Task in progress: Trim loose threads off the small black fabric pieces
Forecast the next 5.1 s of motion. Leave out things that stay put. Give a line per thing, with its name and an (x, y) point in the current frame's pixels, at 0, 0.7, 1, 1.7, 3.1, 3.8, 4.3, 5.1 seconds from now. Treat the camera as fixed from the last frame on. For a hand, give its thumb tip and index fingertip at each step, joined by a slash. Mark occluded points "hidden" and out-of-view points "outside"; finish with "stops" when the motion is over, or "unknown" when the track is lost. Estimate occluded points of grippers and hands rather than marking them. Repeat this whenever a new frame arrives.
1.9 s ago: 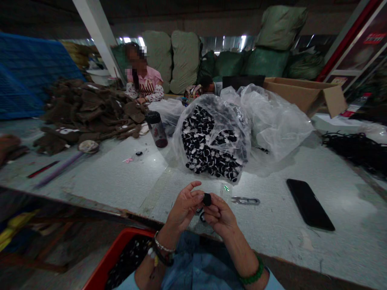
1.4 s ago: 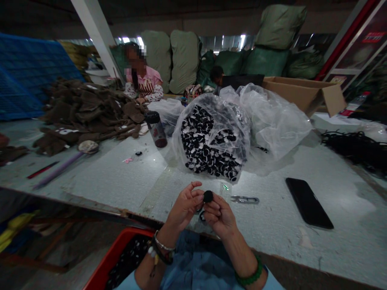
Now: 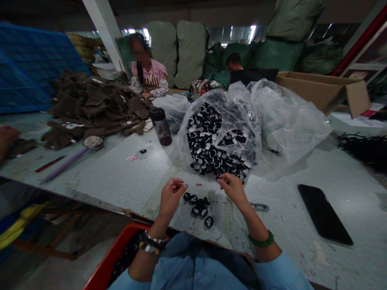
metal thread snips: (258, 206) (258, 206) (258, 206) (258, 206) (239, 214) (224, 221) (226, 221) (254, 205)
small black fabric piece: (218, 177) (210, 197) (210, 202) (213, 203) (212, 198) (216, 206) stops
left hand: (188, 187)/(184, 183) (206, 192)/(206, 188) (209, 201)/(207, 191) (211, 201)/(207, 188) (211, 199)/(202, 187) (213, 207)/(204, 194) (216, 207)/(206, 195) (216, 206)/(209, 195)
right hand: (218, 181)/(218, 180) (214, 204)/(213, 201) (213, 210)/(210, 205) (216, 208)/(216, 218) (236, 215)/(229, 213) (226, 213)/(216, 220) (227, 211)/(219, 223) (252, 203)/(253, 201)

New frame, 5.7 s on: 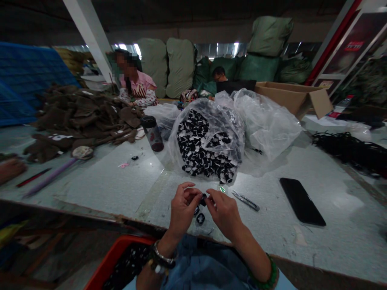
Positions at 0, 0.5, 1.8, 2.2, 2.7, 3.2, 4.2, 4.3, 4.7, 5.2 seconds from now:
small black fabric piece: (204, 197) (203, 198) (199, 190) (199, 191) (199, 192) (199, 198) (202, 192) (201, 194) (199, 197) (200, 198)
right hand: (208, 200)/(205, 197) (208, 201)/(206, 201) (204, 195)/(205, 197) (204, 192)/(202, 194) (204, 194)/(203, 197) stops

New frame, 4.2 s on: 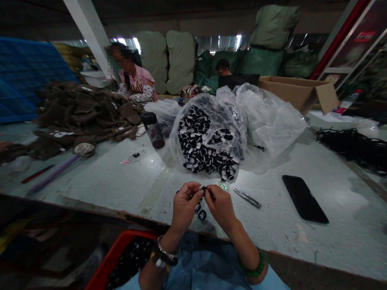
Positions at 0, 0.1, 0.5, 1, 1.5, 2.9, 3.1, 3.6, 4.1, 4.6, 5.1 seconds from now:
small black fabric piece: hidden hidden hidden hidden hidden hidden (209, 162) (204, 168) (201, 183) (203, 187) (202, 191)
left hand: (202, 192)/(199, 186) (200, 191)/(197, 187) (198, 188)/(193, 181) (200, 189)/(194, 182) (200, 192)/(196, 181) (192, 196)/(192, 194) (194, 195)/(194, 194) (195, 178)/(193, 172) (197, 183)/(191, 176) (198, 191)/(197, 185) (201, 192)/(198, 179)
right hand: (207, 193)/(203, 193) (206, 192)/(202, 192) (207, 196)/(205, 196) (206, 194)/(207, 196) (210, 193)/(211, 194) (212, 181)/(211, 182) (208, 166)/(211, 159) (207, 168)/(209, 172) (210, 181)/(210, 185) (205, 187)/(204, 193) (206, 194)/(205, 198)

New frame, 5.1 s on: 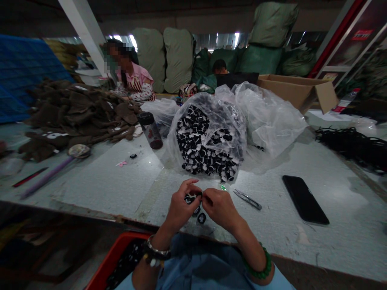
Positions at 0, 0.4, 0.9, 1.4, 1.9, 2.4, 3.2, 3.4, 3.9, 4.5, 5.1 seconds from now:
small black fabric piece: (201, 195) (198, 197) (200, 196) (201, 192) (201, 191) (198, 198) (202, 193) (203, 191) (202, 194) (202, 196) (204, 203)
left hand: (200, 196)/(197, 182) (196, 197)/(193, 183) (201, 198)/(199, 191) (200, 195)/(196, 193) (198, 197)/(196, 188) (195, 194)/(186, 184) (199, 192)/(191, 183) (200, 194)/(193, 186) (199, 197)/(194, 190) (199, 196)/(193, 190) (203, 195)/(197, 188)
right hand: (206, 198)/(205, 202) (204, 197)/(203, 201) (204, 192)/(206, 198) (205, 194)/(202, 191) (206, 194)/(202, 194) (205, 196)/(201, 199) (208, 193)/(211, 198) (207, 195)/(206, 198) (205, 196)/(202, 196) (205, 195)/(202, 198) (210, 199)/(211, 203)

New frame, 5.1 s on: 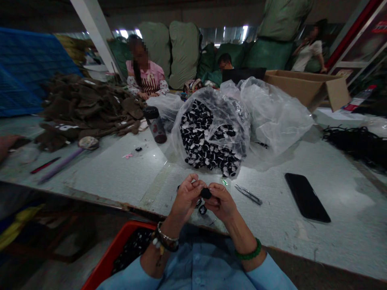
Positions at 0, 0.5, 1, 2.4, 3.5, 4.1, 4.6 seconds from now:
small black fabric piece: (206, 193) (210, 187) (209, 189) (207, 199) hidden hidden hidden
small black fabric piece: hidden hidden hidden hidden (206, 169) (200, 176) (203, 184)
left hand: (204, 185)/(199, 179) (204, 184)/(200, 174) (206, 193)/(200, 180) (204, 192)/(201, 183) (195, 175)/(194, 172) (197, 178)/(193, 170) (203, 187)/(204, 178)
right hand: (211, 190)/(212, 194) (214, 187)/(213, 189) (212, 189)/(213, 190) (212, 199)/(212, 200) (207, 164)/(208, 166) (205, 179)/(203, 177) (207, 186)/(204, 189)

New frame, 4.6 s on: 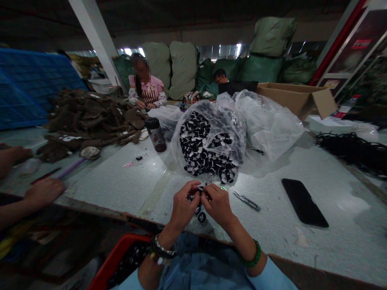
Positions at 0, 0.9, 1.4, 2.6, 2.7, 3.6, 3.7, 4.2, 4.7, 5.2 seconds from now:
small black fabric piece: (201, 190) (197, 193) (199, 193) (201, 189) (200, 189) (202, 201) (203, 198) (202, 191) (203, 195) (202, 194)
left hand: (200, 193)/(201, 184) (194, 195)/(189, 181) (195, 194)/(190, 184) (194, 193)/(197, 187) (195, 193)/(197, 187) (200, 194)/(199, 185) (200, 193)/(197, 184) (198, 193)/(193, 188) (199, 195)/(197, 190) (200, 195)/(196, 192)
right hand: (204, 192)/(202, 195) (204, 194)/(203, 200) (207, 187)/(206, 193) (204, 192)/(204, 196) (205, 190)/(204, 192) (206, 195)/(206, 199) (206, 190)/(208, 194) (205, 192)/(203, 198) (207, 196)/(205, 202) (206, 195)/(202, 195)

